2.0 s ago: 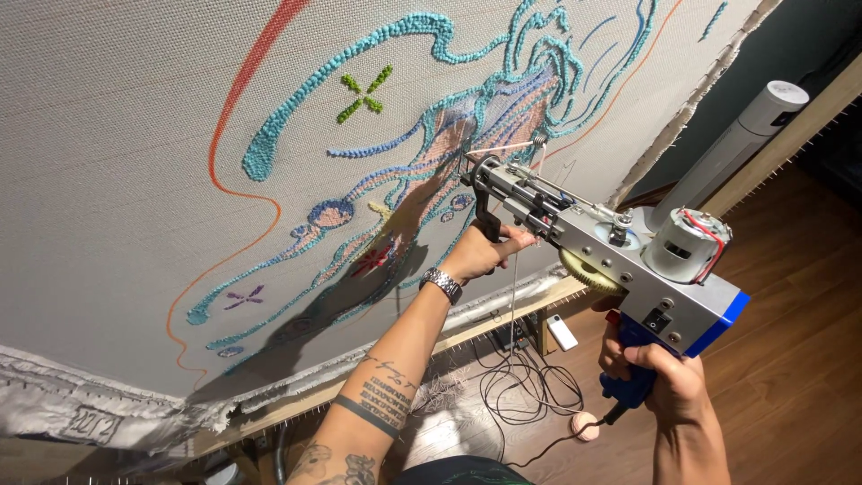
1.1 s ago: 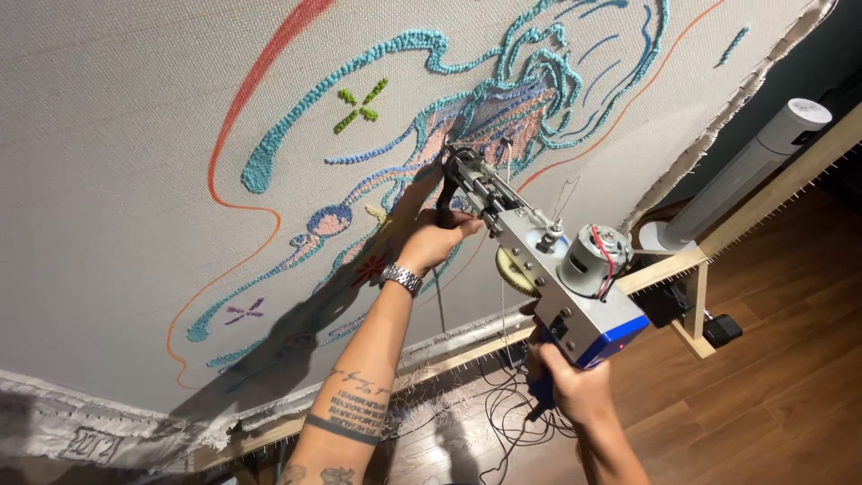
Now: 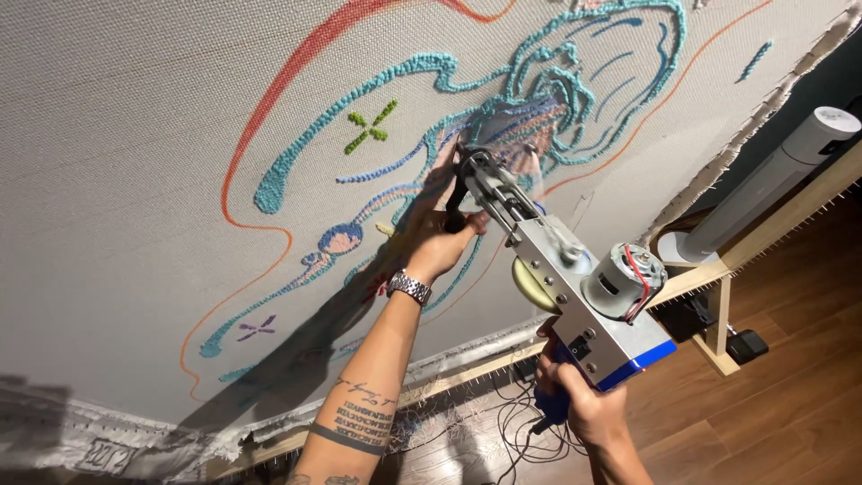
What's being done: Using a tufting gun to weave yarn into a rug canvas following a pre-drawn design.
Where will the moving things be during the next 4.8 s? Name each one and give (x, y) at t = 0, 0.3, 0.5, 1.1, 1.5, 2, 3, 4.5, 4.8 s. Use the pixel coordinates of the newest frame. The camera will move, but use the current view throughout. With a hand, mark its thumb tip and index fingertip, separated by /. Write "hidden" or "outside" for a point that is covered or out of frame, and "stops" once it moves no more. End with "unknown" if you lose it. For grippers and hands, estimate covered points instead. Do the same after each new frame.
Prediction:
silver and blue tufting gun: (572, 290) (579, 287) (579, 280) (590, 275) (641, 285) (688, 321) (669, 329) (598, 293) (542, 289)
left hand: (482, 216)/(480, 226) (487, 211)/(477, 190) (486, 216)/(488, 224) (494, 202)/(497, 219) (533, 239)/(530, 239) (551, 257)/(566, 262) (552, 272)/(554, 286) (518, 252)/(509, 249) (476, 253)/(469, 261)
right hand: (556, 369)/(553, 347) (560, 370)/(557, 331) (563, 366)/(559, 331) (569, 362)/(563, 330) (640, 396)/(626, 340) (690, 434)/(665, 374) (676, 439)/(645, 384) (594, 386)/(591, 355) (552, 384)/(559, 355)

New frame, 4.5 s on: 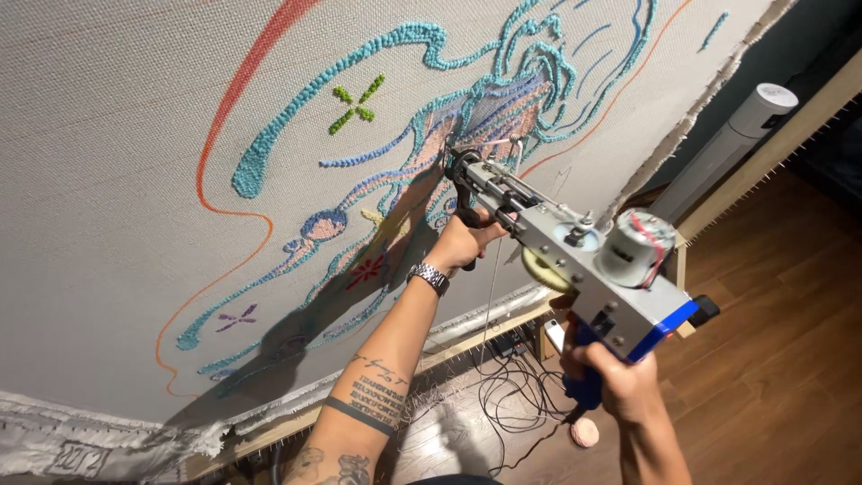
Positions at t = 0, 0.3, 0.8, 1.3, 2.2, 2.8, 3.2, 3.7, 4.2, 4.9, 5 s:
silver and blue tufting gun: (582, 265) (525, 265) (553, 266) (560, 261) (569, 250) (577, 254) (626, 263) (673, 287) (714, 302) (701, 316) (686, 314)
left hand: (500, 230)/(492, 227) (458, 234)/(451, 242) (466, 212)/(465, 220) (466, 202)/(468, 215) (476, 194)/(470, 192) (480, 189)/(474, 189) (520, 219)/(530, 209) (559, 247)/(559, 239) (571, 253)/(574, 244) (458, 188)/(463, 191) (469, 219)/(477, 217)
right hand: (583, 355)/(578, 325) (541, 356)/(546, 328) (542, 346)/(536, 314) (549, 341)/(545, 307) (558, 337)/(554, 299) (560, 339)/(557, 306) (625, 365)/(612, 322) (683, 395)/(654, 340) (724, 414)/(690, 348) (711, 424)/(671, 358) (699, 421)/(663, 358)

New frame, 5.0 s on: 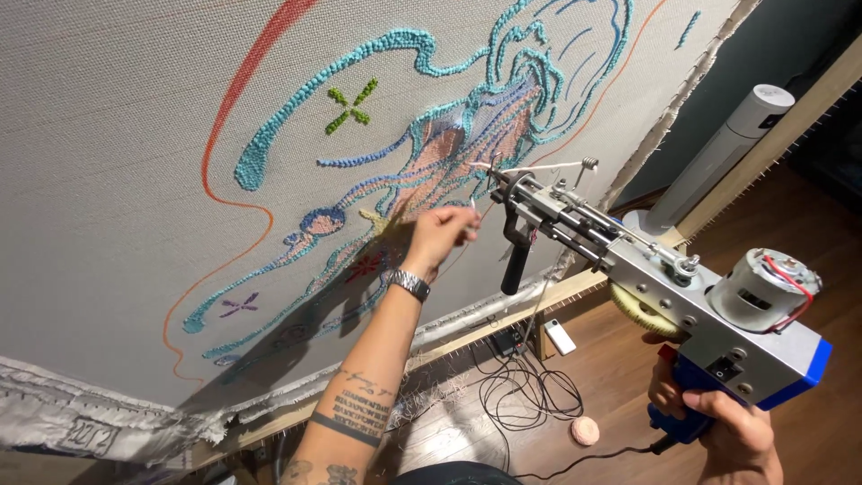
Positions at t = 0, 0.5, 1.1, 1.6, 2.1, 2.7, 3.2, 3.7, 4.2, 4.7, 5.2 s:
silver and blue tufting gun: (677, 299) (618, 291) (640, 290) (661, 309) (663, 319) (671, 319) (671, 311) (616, 280) (602, 273) (582, 256) (541, 252)
left hand: (469, 215)/(476, 213) (500, 272)/(509, 264) (507, 281)/(525, 269) (528, 296)/(541, 287) (531, 306)/(544, 298) (528, 321)/(544, 317) (528, 317)/(535, 315) (518, 243)/(504, 244) (511, 240)/(498, 236) (504, 224)/(492, 221) (436, 200)/(416, 205)
right hand: (691, 402)/(656, 342) (639, 371)/(602, 325) (674, 367)/(634, 322) (701, 390)/(651, 350) (705, 400)/(665, 371) (713, 403)/(668, 334) (705, 400)/(653, 348) (615, 359)/(602, 348) (602, 351)/(595, 350) (582, 331)/(577, 318) (531, 323)/(544, 317)

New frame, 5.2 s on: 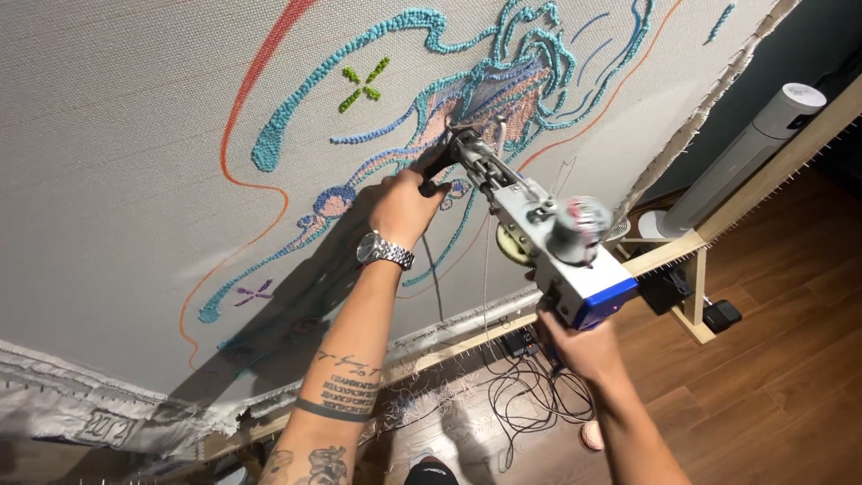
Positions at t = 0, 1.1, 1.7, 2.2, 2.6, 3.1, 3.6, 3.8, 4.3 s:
silver and blue tufting gun: (545, 242) (544, 244) (545, 240) (546, 237) (558, 242) (648, 256) (690, 273) (704, 277) (646, 281)
left hand: (442, 190)/(422, 195) (432, 173)/(410, 172) (432, 164)/(412, 171) (435, 155)/(410, 158) (448, 169)/(422, 182) (544, 222)/(536, 226) (570, 223)/(565, 227) (576, 227)/(569, 231) (534, 258)/(522, 268)
right hand: (532, 313)/(546, 308) (524, 317)/(523, 301) (526, 313)/(525, 288) (530, 310)/(530, 284) (541, 319)/(536, 295) (638, 357)/(631, 328) (684, 382)/(669, 330) (697, 388)/(671, 331) (647, 376)/(632, 333)

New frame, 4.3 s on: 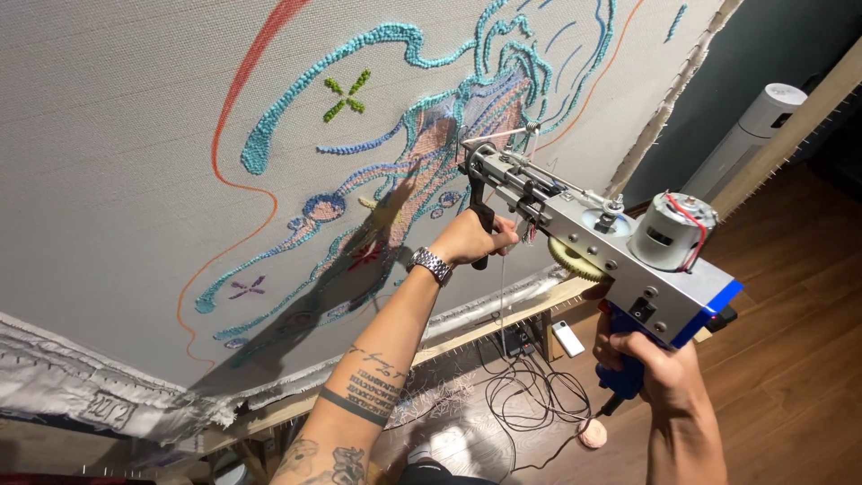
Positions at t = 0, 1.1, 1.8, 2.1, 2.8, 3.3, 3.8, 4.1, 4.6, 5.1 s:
silver and blue tufting gun: (616, 256) (559, 232) (533, 233) (530, 236) (537, 233) (542, 229) (547, 223) (559, 234) (644, 247) (701, 263)
left hand: (514, 242)/(503, 252) (495, 217)/(488, 217) (449, 183)/(446, 201) (441, 188)/(446, 187) (449, 174)/(446, 180) (452, 167)/(440, 179) (455, 162)/(456, 168) (473, 174)/(473, 176) (536, 208)/(542, 216) (565, 206)/(570, 211)
right hand: (616, 342)/(602, 304) (554, 308)/(560, 301) (523, 305)/(516, 281) (522, 309)/(518, 289) (529, 310)/(527, 288) (530, 304)/(526, 299) (532, 301)/(528, 274) (545, 317)/(542, 294) (650, 346)/(624, 301) (694, 365)/(660, 311)

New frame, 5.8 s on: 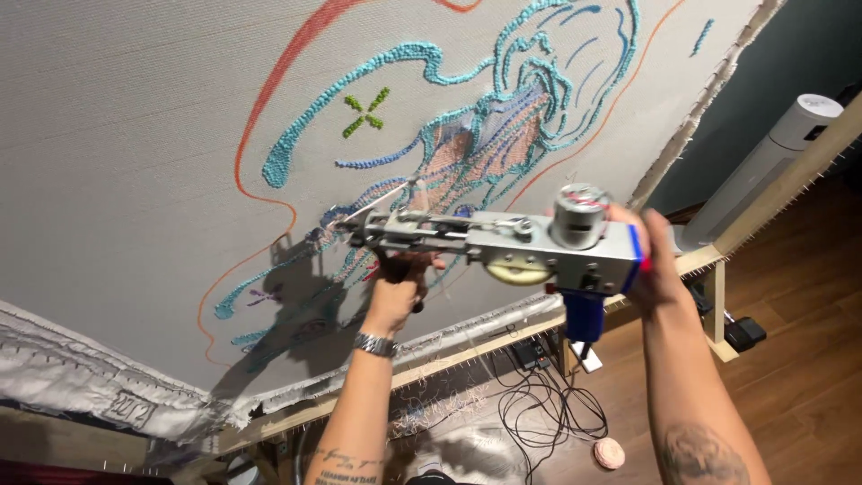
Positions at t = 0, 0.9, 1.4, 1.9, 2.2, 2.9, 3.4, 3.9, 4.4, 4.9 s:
silver and blue tufting gun: (532, 245) (468, 278) (478, 285) (474, 286) (473, 297) (474, 301) (477, 303) (480, 307) stops
left hand: (425, 263)/(434, 257) (381, 303)/(388, 284) (390, 297)/(396, 287) (388, 301)/(392, 291) (387, 305)/(392, 296) (387, 309)/(391, 301) stops
right hand: (647, 219)/(588, 213) (474, 127)/(473, 126) (487, 143)/(491, 150) (467, 162)/(469, 156) (453, 150)/(457, 145) (463, 179)/(465, 178) (454, 153)/(460, 154) (454, 179)/(448, 177) (461, 149)/(459, 151) (465, 163)/(459, 164)

